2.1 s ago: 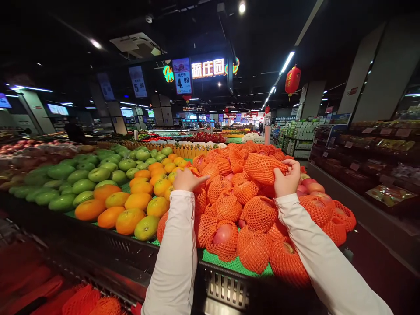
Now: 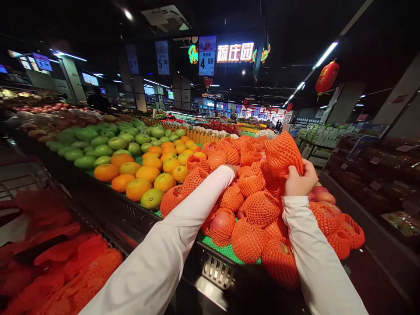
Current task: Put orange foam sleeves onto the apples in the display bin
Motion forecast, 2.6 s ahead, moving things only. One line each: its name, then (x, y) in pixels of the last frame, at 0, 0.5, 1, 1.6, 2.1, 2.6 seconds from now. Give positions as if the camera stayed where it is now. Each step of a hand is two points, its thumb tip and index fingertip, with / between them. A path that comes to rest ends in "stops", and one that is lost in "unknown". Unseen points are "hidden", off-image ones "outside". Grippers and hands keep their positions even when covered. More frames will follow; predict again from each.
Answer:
orange foam net sleeve: (283, 154) (280, 156) (280, 155) (272, 156) (269, 162) (269, 170)
red apple: hidden hidden (234, 154) (243, 150) (241, 152) (243, 154)
right hand: (291, 167)/(293, 161) (289, 167)/(292, 162) (290, 167)/(292, 162) (281, 162)/(282, 164) (275, 164)/(277, 165) (298, 158)/(275, 147)

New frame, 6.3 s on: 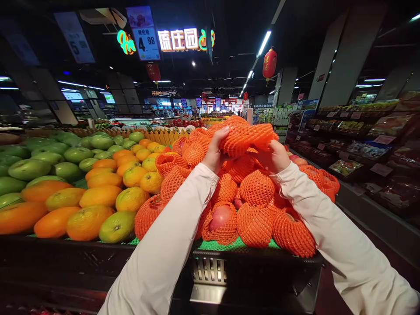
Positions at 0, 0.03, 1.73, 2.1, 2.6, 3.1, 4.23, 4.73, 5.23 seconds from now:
orange foam net sleeve: (246, 138) (246, 138) (250, 138) (237, 128) (235, 134) (242, 142) (244, 139) (211, 134) (209, 146)
red apple: (235, 140) (235, 140) (246, 138) (237, 128) (235, 134) (242, 143) (243, 139) (209, 135) (209, 147)
left hand: (226, 125)/(232, 123) (227, 125)/(232, 123) (243, 131)/(246, 134) (226, 121)/(237, 125) (214, 121)/(230, 125) (231, 126)/(238, 130) (228, 121)/(227, 124) (217, 148)/(206, 121) (227, 163)/(224, 148)
right hand: (259, 136)/(252, 137) (255, 138)/(251, 138) (254, 143)/(249, 129) (255, 131)/(248, 135) (252, 133)/(247, 139) (262, 127)/(252, 130) (260, 132)/(248, 130) (283, 118)/(254, 129) (281, 118)/(256, 128)

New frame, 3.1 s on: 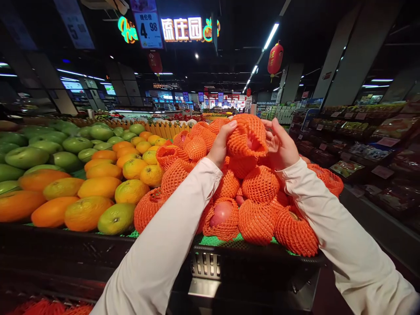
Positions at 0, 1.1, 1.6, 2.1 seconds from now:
orange foam net sleeve: (247, 136) (250, 134) (214, 128) (212, 140)
red apple: (247, 138) (249, 134) (213, 128) (212, 142)
left hand: (237, 119)/(243, 124) (234, 113)/(232, 118) (220, 143)/(210, 115) (229, 159)/(227, 144)
right hand: (269, 121)/(258, 125) (268, 126)/(254, 125) (293, 112)/(260, 123) (291, 112)/(262, 122)

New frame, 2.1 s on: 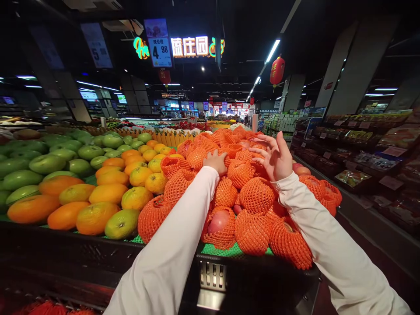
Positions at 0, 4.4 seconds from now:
left hand: (229, 169)/(227, 154) (230, 160)/(228, 153)
right hand: (282, 130)/(258, 137) (288, 135)/(289, 138)

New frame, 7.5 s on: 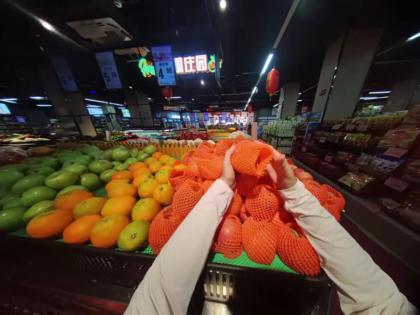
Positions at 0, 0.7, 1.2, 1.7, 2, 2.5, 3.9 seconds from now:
orange foam net sleeve: (209, 168) (209, 168) (209, 168) (209, 168) (209, 168) (209, 168) (200, 147)
red apple: (209, 168) (209, 168) (209, 168) (209, 168) (209, 168) (209, 168) (200, 149)
orange foam net sleeve: (252, 158) (260, 164) (258, 160) (248, 161) (251, 163) (263, 153) (248, 174)
red apple: (244, 157) (250, 155) (253, 159) (245, 161) (249, 163) (261, 154) (248, 174)
left hand: (235, 145)/(245, 148) (250, 154)/(247, 143) (242, 144)/(237, 150) (231, 139)/(230, 155) (236, 143)/(235, 157) (248, 150)/(241, 149) (215, 146)/(185, 149)

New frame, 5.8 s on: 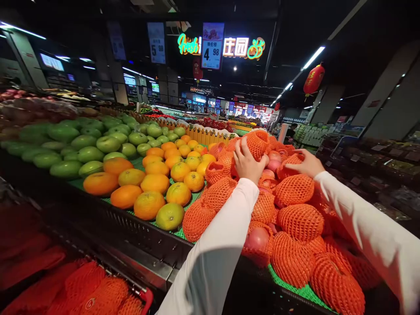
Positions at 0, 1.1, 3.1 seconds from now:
orange foam net sleeve: (256, 145) (238, 157) (284, 167)
red apple: (255, 147) (238, 159) (282, 168)
left hand: (261, 156)/(245, 137) (248, 158)/(245, 155) (282, 168)/(288, 157)
right hand: (284, 165)/(291, 153) (291, 166)/(290, 158) (337, 203)/(354, 207)

